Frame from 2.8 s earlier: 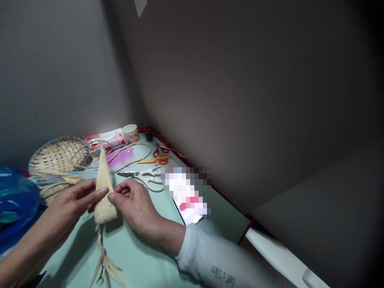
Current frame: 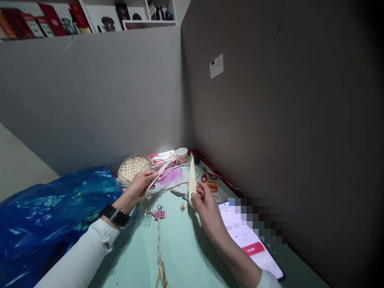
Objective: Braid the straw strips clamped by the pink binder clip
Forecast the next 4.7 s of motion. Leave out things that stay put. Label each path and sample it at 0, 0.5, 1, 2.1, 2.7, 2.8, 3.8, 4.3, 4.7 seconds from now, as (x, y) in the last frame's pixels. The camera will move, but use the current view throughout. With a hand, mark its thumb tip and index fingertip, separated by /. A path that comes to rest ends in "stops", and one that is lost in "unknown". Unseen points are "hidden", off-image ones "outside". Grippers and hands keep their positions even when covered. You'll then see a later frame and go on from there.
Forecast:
pale husk strip: (160, 172) (169, 208) (175, 209) (168, 212) (167, 219) (165, 219) (159, 223) (164, 222) (167, 222)
left hand: (161, 175)/(159, 177) (171, 203)/(169, 209) (181, 213)/(174, 205) (173, 212)/(168, 213) (172, 219)/(166, 218) (171, 221)/(165, 220) (157, 229)/(162, 220) (165, 216)/(164, 221) (170, 209)/(167, 215)
right hand: (193, 193)/(195, 184) (171, 207)/(173, 211) (177, 204)/(179, 206) (200, 221)/(199, 221) (228, 240)/(222, 235) (226, 238)/(219, 233) (162, 221)/(167, 230) (165, 216)/(171, 223) (167, 207)/(170, 208)

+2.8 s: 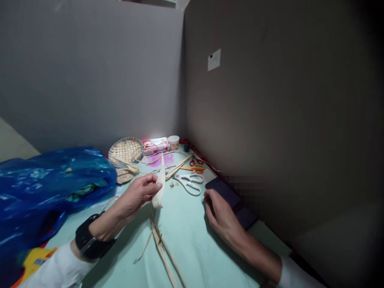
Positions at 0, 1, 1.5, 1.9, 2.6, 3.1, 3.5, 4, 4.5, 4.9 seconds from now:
pale husk strip: (160, 186) (155, 186) (160, 184) (162, 184) (158, 190) (151, 166) (123, 182) (92, 223) (138, 247) (188, 231)
pale husk strip: hidden hidden hidden hidden hidden (170, 177) (249, 178) (195, 187) (197, 194) (197, 194)
left hand: (165, 186)/(159, 187) (154, 189)/(157, 185) (161, 180)/(159, 184) (166, 174)/(162, 180) (159, 166)/(160, 171) (152, 160)/(148, 166) (114, 171)/(108, 171) (135, 193)/(128, 192) (151, 207)/(149, 223) (156, 229)/(150, 230)
right hand: (206, 203)/(201, 200) (158, 184)/(161, 192) (162, 178)/(165, 185) (163, 173)/(165, 175) (158, 165)/(161, 167) (163, 165)/(165, 169) (265, 124)/(260, 132) (184, 166)/(180, 160) (153, 195)/(152, 197) (172, 192)/(167, 191)

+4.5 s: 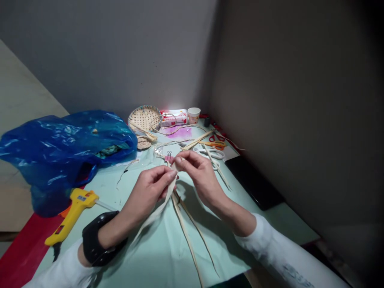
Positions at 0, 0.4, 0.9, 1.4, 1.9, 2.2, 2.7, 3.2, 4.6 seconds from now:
pale husk strip: (163, 202) (209, 199) (205, 219) (204, 215) (206, 212) (207, 213) (210, 214) (204, 216) (207, 213)
braided straw strips: (175, 199) (175, 196) (171, 189) (170, 189) (171, 187) (171, 187) (173, 187) (173, 188) (171, 184)
left hand: (176, 170)/(173, 184) (175, 192)/(170, 192) (170, 190)/(169, 193) (173, 186)/(169, 190) (173, 184)/(171, 190) (175, 187)/(172, 190) (177, 183)/(173, 186) (177, 183)/(171, 187) (174, 181)/(171, 188)
right hand: (179, 158)/(177, 161) (194, 161)/(190, 160) (177, 179)/(176, 186) (172, 188)/(174, 196) (174, 185)/(176, 195) (174, 186)/(176, 196) (174, 188)/(177, 197) (176, 191)/(181, 201) (177, 178)/(178, 183)

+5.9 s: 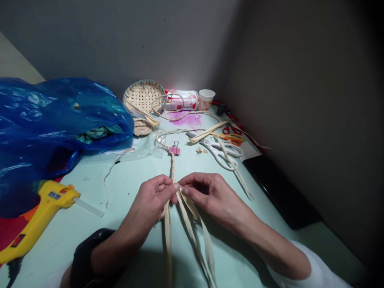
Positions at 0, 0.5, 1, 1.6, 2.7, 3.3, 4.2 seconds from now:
pale husk strip: (207, 238) (230, 244) (227, 251) (210, 230) hidden hidden hidden
left hand: (181, 182)/(175, 193) (182, 182)/(178, 190) (178, 188)/(174, 195) (180, 183)/(177, 194) (180, 186)/(177, 193) (181, 191)/(181, 191) (179, 192)/(180, 168)
right hand: (183, 189)/(176, 189) (189, 189)/(182, 192) (186, 191)/(180, 193) (187, 184)/(182, 193) (180, 204)/(175, 213) (181, 186)/(180, 193) (180, 190)/(190, 206)

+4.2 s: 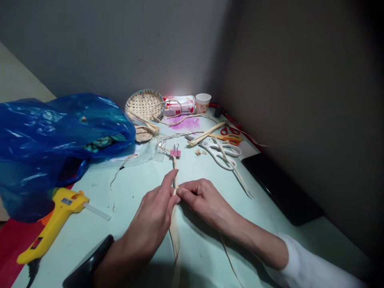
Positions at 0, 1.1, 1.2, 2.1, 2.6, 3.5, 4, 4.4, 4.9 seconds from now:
braided straw strips: (176, 190) (180, 191) (181, 190) (182, 193) (184, 196) (180, 200) (178, 198) stops
left hand: (178, 193)/(179, 171) (187, 211)/(182, 222) (174, 193)/(174, 191) (185, 193)/(180, 200) (190, 194)/(179, 202) (187, 199)/(175, 204) (189, 201)/(182, 204) (189, 205)/(180, 206) (178, 202)/(178, 214)
right hand: (180, 191)/(190, 206) (179, 190)/(181, 204) (181, 190)/(186, 207) (185, 193)/(182, 196) (187, 197)/(188, 205) (195, 211)/(184, 208) (193, 224)/(195, 229) (177, 203)/(181, 206) (182, 197)/(193, 214)

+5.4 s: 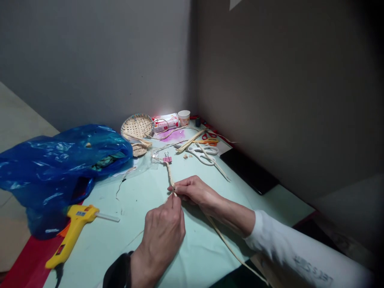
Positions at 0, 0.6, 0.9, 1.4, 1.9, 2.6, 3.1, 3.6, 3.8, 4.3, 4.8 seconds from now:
braided straw strips: (173, 190) (180, 186) (179, 189) (178, 189) (176, 195) (172, 193) (172, 193) (173, 194) (172, 196) (174, 193) (174, 193)
left hand: (179, 208)/(183, 209) (182, 188)/(183, 187) (184, 193)/(180, 191) (183, 188)/(179, 197) (181, 192)/(184, 197) (178, 196)/(173, 187) (177, 196)/(174, 192) (170, 198)/(170, 189) (171, 202)/(173, 213) (170, 193)/(171, 198) (179, 196)/(177, 195)
right hand: (172, 190)/(169, 196) (179, 187)/(183, 194) (181, 192)/(179, 195) (192, 196)/(187, 198) (179, 210)/(179, 212) (173, 193)/(181, 206) (176, 193)/(180, 206) (175, 192)/(187, 204) (174, 194)/(178, 210) (174, 193)/(181, 202) (181, 196)/(182, 206)

